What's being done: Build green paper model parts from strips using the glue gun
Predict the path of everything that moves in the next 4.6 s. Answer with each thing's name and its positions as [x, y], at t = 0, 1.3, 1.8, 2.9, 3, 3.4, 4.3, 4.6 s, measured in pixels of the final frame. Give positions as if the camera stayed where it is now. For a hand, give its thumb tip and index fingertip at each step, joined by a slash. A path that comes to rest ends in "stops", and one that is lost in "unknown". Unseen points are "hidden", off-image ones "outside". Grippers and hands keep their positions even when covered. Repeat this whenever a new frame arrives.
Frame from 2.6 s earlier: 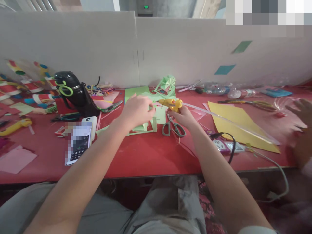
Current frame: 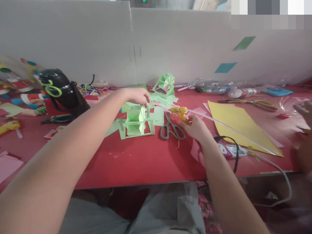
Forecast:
green paper wheel model with frame: [136, 120] [129, 127] stops
left hand: [142, 106]/[151, 105] [130, 145]/[130, 141] [127, 142]/[129, 135] [128, 143]/[126, 135] [128, 142]/[126, 136] [130, 140]/[127, 137] [128, 138]/[128, 137] [127, 138]/[128, 137]
right hand: [180, 123]/[186, 121] [147, 137]/[148, 140] [138, 141]/[138, 140] [136, 141]/[137, 141] [136, 141]/[137, 141] [136, 142]/[137, 141] [137, 140]/[134, 138] [137, 140]/[133, 138]

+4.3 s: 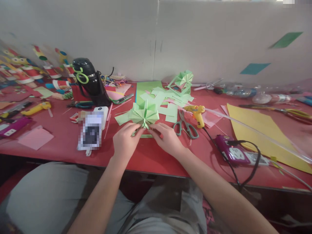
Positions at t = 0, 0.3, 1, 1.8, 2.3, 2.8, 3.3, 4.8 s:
left hand: [143, 128]/[143, 127] [142, 128]/[142, 127] [140, 127]/[141, 128] [146, 132]/[144, 128] [141, 129]/[144, 128] [133, 125]/[134, 127] [127, 126]/[130, 132] [108, 163]/[155, 127]
right hand: [151, 131]/[148, 129] [151, 131]/[147, 129] [150, 133]/[143, 125] [153, 136]/[143, 125] [153, 136]/[143, 126] [151, 136]/[143, 126] [150, 136]/[144, 125] [155, 134]/[151, 132]

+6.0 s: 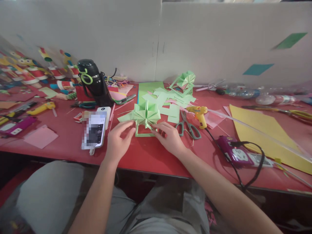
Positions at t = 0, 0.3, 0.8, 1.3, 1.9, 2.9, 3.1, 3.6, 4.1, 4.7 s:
green paper wheel model with frame: [147, 117] [146, 117] [145, 117] [147, 116] [148, 115] [149, 117] [152, 121] [156, 121] stops
left hand: [135, 129]/[135, 124] [141, 131]/[142, 127] [140, 131]/[141, 127] [140, 131]/[144, 128] [144, 134]/[148, 127] [127, 124]/[126, 118] [133, 123]/[131, 113] [140, 120]/[139, 120] [138, 121]/[137, 121] [143, 124]/[143, 120]
right hand: [153, 131]/[150, 127] [153, 131]/[149, 128] [146, 130]/[148, 128] [148, 128]/[150, 129] [149, 131]/[148, 127] [165, 119]/[164, 118] [167, 120]/[165, 119] [170, 124]/[169, 123] [170, 124]/[170, 126] [170, 123]/[170, 126]

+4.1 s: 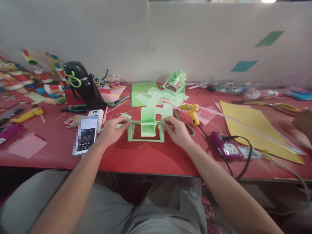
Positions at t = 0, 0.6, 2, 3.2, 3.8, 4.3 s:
right hand: [163, 123]/[163, 125] [163, 123]/[163, 126] [162, 125]/[162, 123] [162, 124]/[159, 120] [162, 124]/[160, 120] [162, 122]/[162, 121]

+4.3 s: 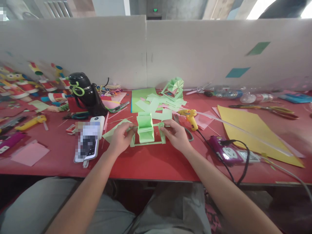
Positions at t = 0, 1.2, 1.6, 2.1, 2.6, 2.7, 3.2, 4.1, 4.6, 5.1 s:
left hand: [135, 128]/[136, 129] [136, 128]/[136, 129] [135, 128]/[137, 130] [135, 128]/[136, 129] [136, 129]/[137, 127] [135, 130]/[135, 124] [130, 128]/[130, 128] [130, 129]/[132, 131] [130, 128]/[131, 130] [130, 126]/[130, 126]

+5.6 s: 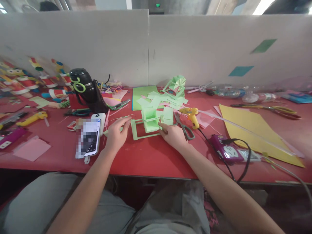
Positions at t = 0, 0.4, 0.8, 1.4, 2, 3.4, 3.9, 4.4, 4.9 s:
left hand: [130, 121]/[132, 119] [133, 125]/[133, 126] [141, 137]/[139, 136] [113, 158]/[150, 149] [139, 154]/[150, 147] [144, 161]/[148, 154] [144, 159]/[149, 154] [145, 158]/[150, 153] [144, 152]/[148, 151]
right hand: [160, 130]/[158, 125] [166, 121]/[166, 125] [177, 116]/[178, 126] [173, 120]/[170, 118] [143, 160]/[134, 153] [146, 160]/[139, 158] [147, 159]/[140, 157] [147, 158]/[142, 157] [145, 151]/[141, 152]

